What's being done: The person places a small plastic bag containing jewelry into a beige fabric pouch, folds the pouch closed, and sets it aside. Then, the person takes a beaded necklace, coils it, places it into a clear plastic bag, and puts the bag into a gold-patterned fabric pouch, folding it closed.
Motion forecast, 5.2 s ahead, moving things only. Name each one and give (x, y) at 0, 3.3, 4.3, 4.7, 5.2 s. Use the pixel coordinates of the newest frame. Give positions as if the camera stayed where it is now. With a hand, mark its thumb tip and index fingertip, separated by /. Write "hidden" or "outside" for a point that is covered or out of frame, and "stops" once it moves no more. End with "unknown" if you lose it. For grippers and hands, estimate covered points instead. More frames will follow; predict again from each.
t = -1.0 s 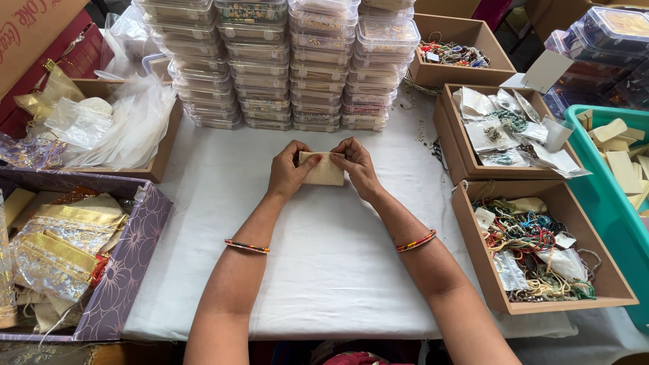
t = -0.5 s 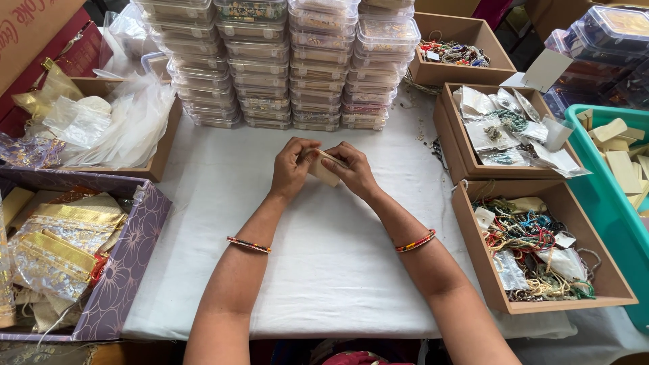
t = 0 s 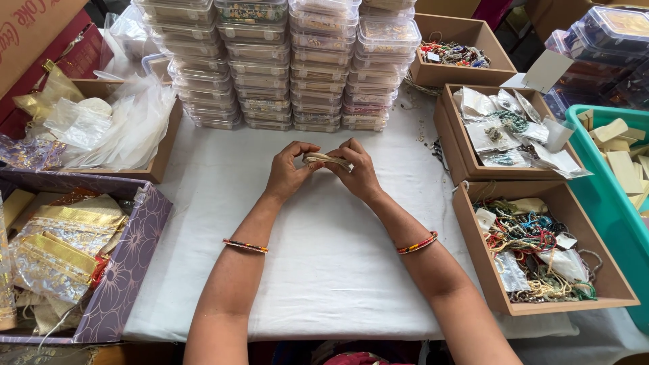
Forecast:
beige fabric pouch: (324, 159) (313, 159) (354, 132) (330, 144) (311, 174)
right hand: (326, 165)/(329, 155) (323, 161)/(321, 152) (365, 131)/(362, 132) (347, 148)/(348, 140) (327, 172)/(321, 166)

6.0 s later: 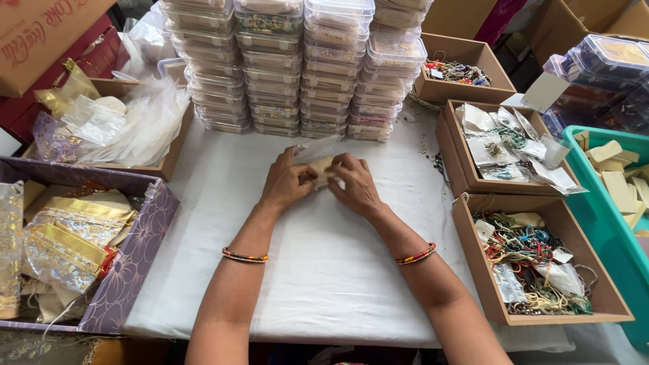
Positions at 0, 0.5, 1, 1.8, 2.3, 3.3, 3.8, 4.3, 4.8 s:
beige fabric pouch: (319, 170) (325, 169) (316, 169) (319, 169) (317, 168) (396, 28) (395, 25) hidden hidden
clear plastic hinged box: (318, 170) (324, 169) (316, 170) (319, 170) (317, 169) (396, 24) stops
left hand: (311, 182)/(314, 171) (324, 197)/(320, 176) (314, 192)/(320, 170) (313, 193)/(316, 158) (315, 189)/(312, 155) (296, 147)/(302, 154) (296, 147)/(302, 154) (298, 151)/(299, 153) (326, 176)/(312, 174)
right hand: (331, 179)/(330, 171) (335, 165)/(337, 168) (329, 187)/(329, 156) (330, 187)/(328, 158) (328, 187)/(328, 155) (400, 41)/(415, 21) (393, 49)/(389, 35) (515, 172)/(505, 158) (511, 218)/(515, 202)

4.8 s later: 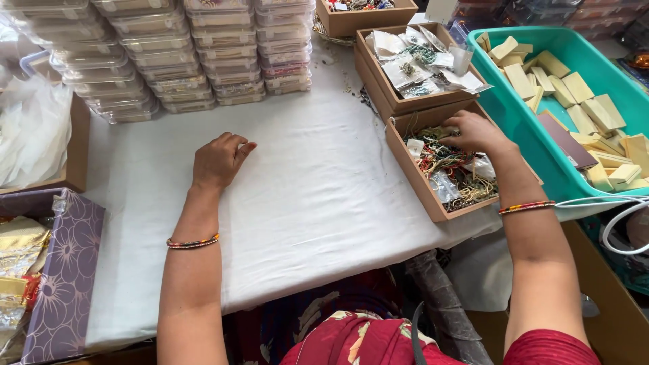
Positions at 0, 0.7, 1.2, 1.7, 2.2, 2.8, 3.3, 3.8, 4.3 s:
dark green beaded necklace with thread ends: hidden hidden (453, 115) (401, 60) (248, 167) (260, 155) (246, 160) (246, 160) (242, 166)
brown beaded necklace with square pendant: hidden hidden hidden (381, 135) (358, 139) (415, 69) (305, 137) (260, 135) (271, 130)
left hand: (257, 146)/(244, 148) (256, 148)/(243, 151) (257, 148)/(244, 151) (259, 150)/(246, 153) (263, 154)/(252, 145) (262, 158)/(254, 154) (250, 127)/(254, 125) (223, 137)/(220, 122) (228, 140)/(237, 122)
right hand: (442, 142)/(443, 126) (433, 151)/(443, 146) (468, 99)/(463, 95) (415, 29)/(404, 19) (360, 129)/(349, 109) (429, 45)/(427, 41) (304, 103)/(295, 98) (281, 116)/(275, 108) (245, 172)/(234, 149)

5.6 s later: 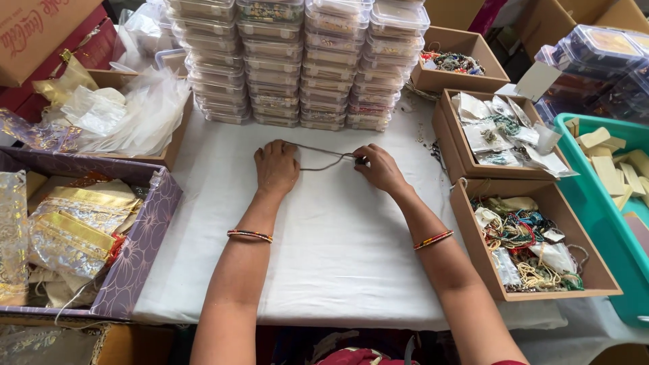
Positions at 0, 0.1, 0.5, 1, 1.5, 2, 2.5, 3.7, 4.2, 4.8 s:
left hand: (294, 162)/(293, 148) (287, 159)/(285, 141) (275, 156)/(282, 148) (269, 155)/(273, 155) (291, 159)/(292, 153) (292, 163)/(289, 159) (291, 159)/(287, 160) (286, 155)/(287, 141) (276, 158)/(281, 159) (292, 159)/(283, 143)
right hand: (355, 169)/(355, 155) (360, 168)/(359, 153) (372, 157)/(371, 148) (370, 165)/(366, 157) (378, 160)/(372, 155) (368, 166)/(367, 163) (375, 164)/(369, 161) (367, 168)/(361, 159) (366, 168)/(360, 166) (360, 168)/(360, 149)

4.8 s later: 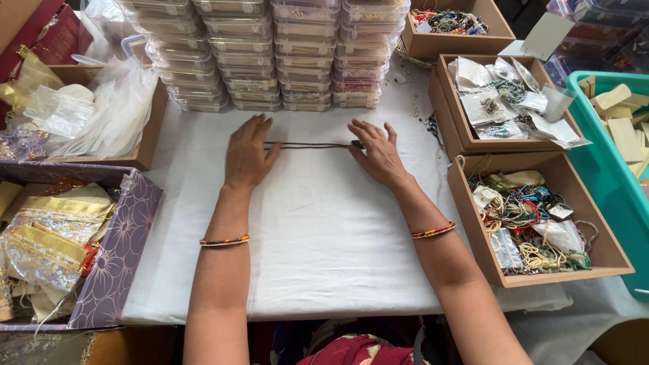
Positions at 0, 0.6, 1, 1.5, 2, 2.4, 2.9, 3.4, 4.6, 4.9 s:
teal beaded necklace: hidden hidden hidden hidden (538, 200) (564, 169) (526, 91) (331, 179) (337, 184) (336, 184)
dark beaded necklace with metal pendant: hidden hidden hidden hidden hidden hidden (489, 192) (391, 192) hidden hidden
cream beaded necklace: hidden hidden hidden hidden hidden hidden (493, 169) (424, 196) (424, 196) (409, 199)
left hand: (276, 146)/(265, 129) (305, 158)/(281, 127) (302, 153)/(280, 120) (299, 152)/(280, 128) (300, 154)/(283, 132) (299, 152)/(283, 132) (299, 154)/(285, 131) (313, 164)/(311, 147) (316, 186)/(308, 177) (314, 189)/(306, 179)
right hand: (351, 149)/(350, 129) (341, 152)/(359, 123) (418, 140)/(430, 112) (555, 193)/(555, 184) (543, 211)/(546, 195) (603, 150)/(610, 144) (546, 6)/(539, 14) (350, 146)/(342, 120) (526, 158)/(510, 150) (428, 196)/(419, 185)

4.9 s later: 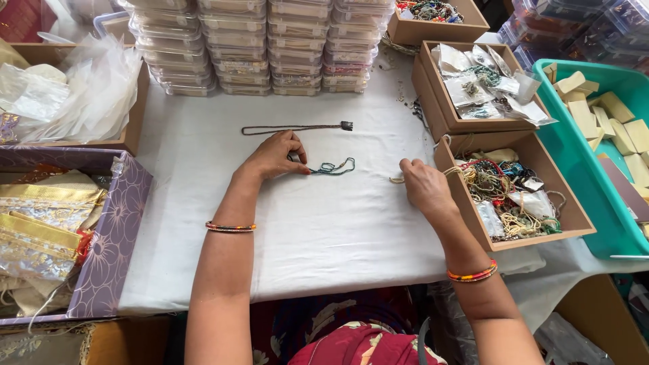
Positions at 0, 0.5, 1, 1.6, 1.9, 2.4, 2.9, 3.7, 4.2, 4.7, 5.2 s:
brown beaded necklace with square pendant: (295, 128) (295, 128) (295, 128) (295, 128) (291, 124) (294, 122) (298, 124) (285, 114) (298, 124) (314, 131) (299, 137)
teal beaded necklace: (331, 168) (317, 158) (293, 126) (293, 119) (296, 126) (297, 119) (303, 124) (288, 110) (301, 116) (315, 129) (299, 114)
left hand: (309, 174)/(301, 164) (303, 145)/(298, 143) (257, 102)/(260, 99) (252, 119)/(250, 116) (253, 122)/(252, 119) (250, 123)/(253, 121) (259, 124)/(258, 119) (232, 108)/(239, 98) (247, 113)/(257, 106) (295, 128)/(300, 128) (267, 113)/(273, 112)
right hand: (416, 177)/(407, 168) (422, 119)/(428, 105) (334, 114)/(334, 106) (337, 115)/(336, 110) (340, 120)/(340, 111) (344, 111)/(348, 101) (343, 116)/(339, 108) (335, 112)/(335, 108) (349, 107)/(348, 104) (330, 116)/(327, 99) (322, 118)/(323, 113)

